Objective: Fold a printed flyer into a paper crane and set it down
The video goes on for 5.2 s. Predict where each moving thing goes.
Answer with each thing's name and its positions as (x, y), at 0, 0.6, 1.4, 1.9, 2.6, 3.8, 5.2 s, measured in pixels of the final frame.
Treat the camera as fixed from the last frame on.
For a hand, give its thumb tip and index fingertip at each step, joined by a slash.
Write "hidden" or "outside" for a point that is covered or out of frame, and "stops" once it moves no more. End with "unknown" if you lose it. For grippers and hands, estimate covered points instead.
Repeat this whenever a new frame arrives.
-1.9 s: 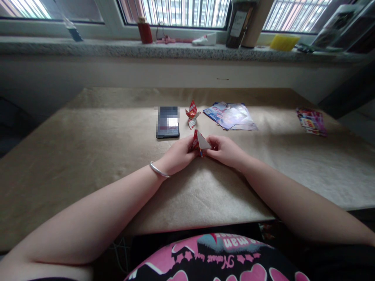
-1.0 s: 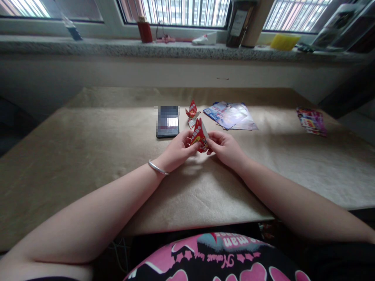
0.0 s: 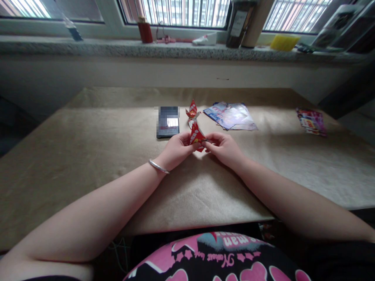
red printed flyer, partly folded: (197, 138) (199, 139) (200, 141) (202, 141) (203, 142) (202, 146) (201, 151)
left hand: (206, 146)/(204, 140) (204, 146)/(205, 139) (197, 148)/(194, 144) (198, 150)/(199, 148) (198, 152)/(202, 154) (200, 154)/(204, 149) (201, 150)/(198, 152)
right hand: (200, 144)/(200, 142) (201, 144)/(205, 139) (200, 151)/(205, 138) (203, 152)/(201, 153) (205, 156)/(203, 158) (209, 146)/(206, 144) (204, 150)/(207, 153)

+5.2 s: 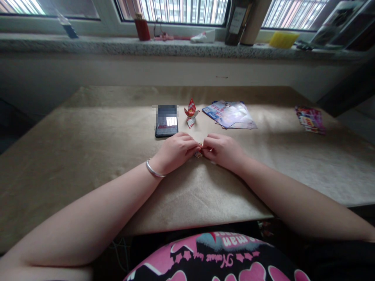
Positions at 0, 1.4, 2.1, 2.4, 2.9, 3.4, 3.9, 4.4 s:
left hand: (200, 149)/(197, 151) (199, 151)/(199, 151) (200, 155)/(200, 155) (198, 154)/(201, 155) (197, 151)/(200, 151) (202, 152)/(199, 152) (199, 153)/(198, 155) (200, 158)/(201, 159)
right hand: (203, 149)/(206, 152) (207, 149)/(210, 151) (213, 152)/(210, 155) (213, 151)/(208, 153) (210, 150)/(207, 151) (206, 152)/(207, 152) (208, 151)/(207, 152) (211, 153)/(207, 155)

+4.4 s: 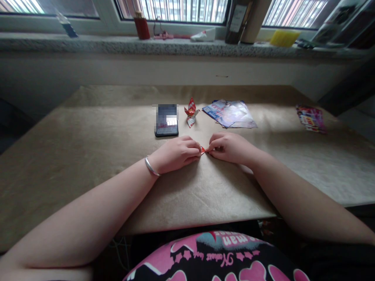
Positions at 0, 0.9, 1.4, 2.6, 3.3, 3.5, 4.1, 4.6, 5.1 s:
left hand: (200, 158)/(201, 158) (195, 152)/(202, 153) (197, 153)/(204, 152) (197, 153)/(205, 148) (196, 153)/(204, 148) (197, 152)/(205, 147) (197, 153)/(202, 150) (197, 152)/(195, 152) (198, 151)/(193, 150)
right hand: (211, 152)/(207, 154) (207, 150)/(207, 147) (205, 152)/(209, 152) (206, 146)/(201, 142) (206, 144)/(203, 132) (209, 140)/(207, 134) (205, 147)/(203, 144) (206, 158)/(206, 154) (212, 149)/(211, 151)

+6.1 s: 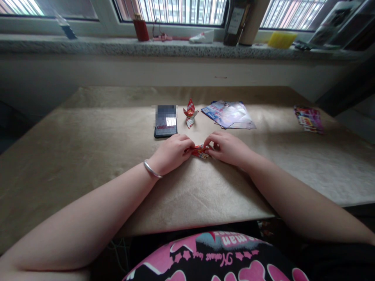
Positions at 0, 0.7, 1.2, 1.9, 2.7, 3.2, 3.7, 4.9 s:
left hand: (192, 151)/(193, 151) (193, 150)/(196, 149) (194, 151)/(192, 153) (188, 151)/(185, 153) (188, 149)/(185, 151) (185, 149)/(183, 150) (187, 151)/(187, 151) (193, 149)/(193, 148)
right hand: (207, 151)/(206, 148) (206, 150)/(204, 148) (204, 151)/(204, 153) (204, 149)/(205, 153) (211, 151)/(211, 151) (215, 151)/(214, 152) (210, 151)/(208, 150) (208, 149)/(205, 148)

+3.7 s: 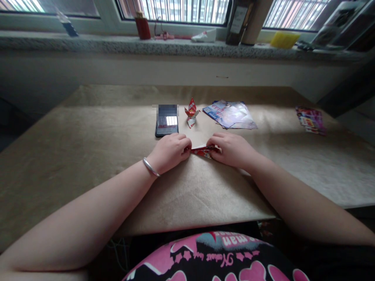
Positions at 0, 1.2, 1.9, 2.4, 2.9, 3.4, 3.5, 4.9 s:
left hand: (188, 150)/(188, 151) (195, 148)/(194, 147) (192, 150)/(193, 147) (193, 150)/(196, 149) (194, 149)/(194, 150) (194, 149)/(190, 150) (192, 149)/(189, 150) (187, 149)/(187, 150)

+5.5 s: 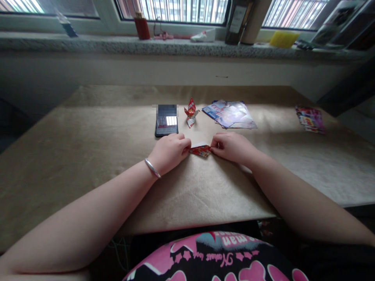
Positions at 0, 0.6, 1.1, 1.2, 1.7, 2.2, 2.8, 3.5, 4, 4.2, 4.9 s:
left hand: (187, 149)/(186, 150) (195, 153)/(197, 150) (192, 147)/(194, 148) (192, 147)/(194, 149) (193, 149)/(194, 150) (192, 152)/(193, 153) (193, 153)/(195, 152) (195, 152)/(195, 151) (196, 144)/(194, 146) (197, 142)/(194, 149) (190, 132)/(188, 150)
right hand: (213, 149)/(214, 150) (210, 147)/(212, 149) (206, 148)/(206, 145) (205, 148)/(206, 148) (206, 148)/(205, 149) (207, 151)/(206, 154) (204, 156)/(203, 153) (209, 147)/(206, 148) (204, 149)/(202, 148) (204, 150)/(202, 151) (201, 153)/(202, 156)

